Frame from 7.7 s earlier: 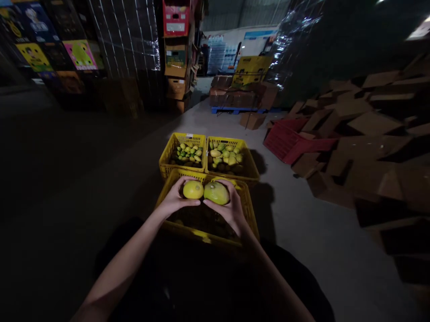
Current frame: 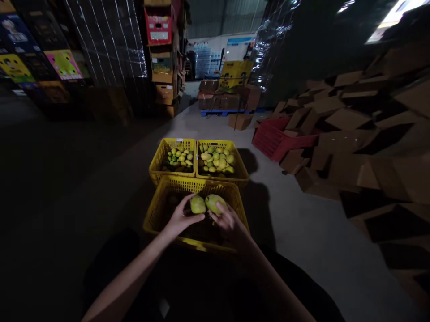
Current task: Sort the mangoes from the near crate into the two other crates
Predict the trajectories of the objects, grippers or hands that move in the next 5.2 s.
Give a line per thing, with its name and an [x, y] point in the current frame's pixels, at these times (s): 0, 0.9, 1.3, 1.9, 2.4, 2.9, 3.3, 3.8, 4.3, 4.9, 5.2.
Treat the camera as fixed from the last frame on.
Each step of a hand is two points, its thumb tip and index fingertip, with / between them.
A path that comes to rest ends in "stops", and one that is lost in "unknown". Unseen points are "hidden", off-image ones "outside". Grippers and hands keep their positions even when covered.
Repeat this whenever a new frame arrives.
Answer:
small green mango: [198, 205] [191, 198] [188, 199] [182, 200] [180, 202] [189, 203] [192, 199] [187, 200] [190, 204] [190, 197] [189, 195]
large pale green mango: [215, 204] [210, 198] [206, 198] [201, 200] [198, 204] [207, 204] [209, 202] [204, 204] [206, 209] [207, 205] [205, 200]
left hand: [204, 216]/[197, 197] [197, 209]/[193, 189] [193, 209]/[189, 188] [185, 207]/[183, 192] [178, 191]/[185, 208] [194, 214]/[186, 197] [188, 202]/[189, 197] [196, 207]/[192, 192] [200, 211]/[193, 200] [187, 198]/[187, 193] [185, 194]/[186, 194]
right hand: [216, 202]/[215, 201] [205, 208]/[217, 193] [202, 207]/[211, 192] [201, 206]/[204, 194] [203, 194]/[195, 205] [199, 214]/[206, 197] [208, 210]/[214, 196] [210, 210]/[211, 201] [202, 219]/[203, 203] [212, 205]/[210, 199] [215, 199]/[210, 198]

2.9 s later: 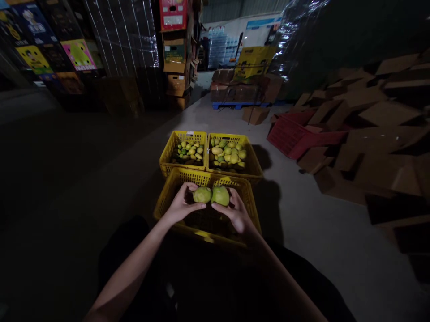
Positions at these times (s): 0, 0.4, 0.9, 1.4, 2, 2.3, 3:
left hand: [207, 206]/[199, 189] [202, 194]/[201, 188] [209, 199]/[205, 184] [213, 203]/[206, 192] [201, 190]/[200, 184] [197, 186]/[199, 186] [208, 201]/[202, 183]
right hand: [211, 206]/[220, 190] [221, 203]/[228, 190] [224, 203]/[225, 195] [215, 211]/[216, 196] [225, 199]/[223, 192] [229, 192]/[224, 191] [211, 206]/[221, 190]

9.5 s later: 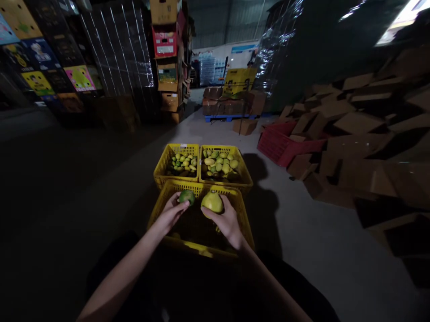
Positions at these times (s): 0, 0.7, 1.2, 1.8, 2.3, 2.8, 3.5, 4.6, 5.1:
small dark green mango: [187, 198] [188, 198] [190, 194] [190, 197] [184, 195] [181, 189] [182, 185] [178, 203] [182, 189]
large yellow mango: [212, 203] [208, 201] [210, 199] [208, 200] [199, 199] [202, 190] [200, 189] [193, 211] [198, 202]
left hand: [190, 202]/[186, 195] [196, 206]/[185, 194] [195, 200]/[188, 190] [184, 188]/[193, 203] [177, 185]/[186, 204] [186, 194]/[178, 185] [177, 187]/[177, 182] [173, 187]/[178, 191] [189, 190]/[185, 180]
right hand: [203, 206]/[212, 198] [200, 206]/[210, 191] [201, 203]/[212, 190] [210, 187]/[204, 198] [199, 190]/[194, 200] [194, 196]/[208, 182] [194, 200]/[207, 183] [185, 219]/[191, 198] unknown

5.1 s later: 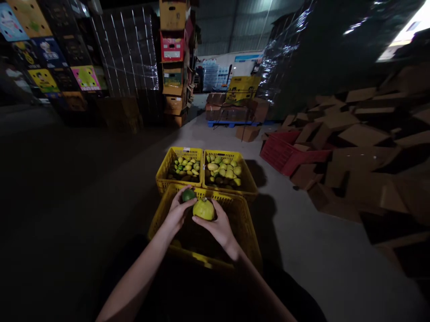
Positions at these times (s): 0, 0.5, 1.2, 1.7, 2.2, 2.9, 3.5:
small dark green mango: [188, 196] [191, 195] [187, 197] [185, 205] [184, 202] [187, 201] [188, 196]
large yellow mango: [206, 211] [211, 201] [205, 209] [204, 214] [202, 212] [206, 203] [207, 203]
left hand: [196, 198]/[191, 187] [195, 203]/[189, 187] [183, 194]/[188, 189] [192, 208]/[189, 202] [187, 201]/[187, 203] [194, 209]/[186, 192] [184, 191]/[188, 192]

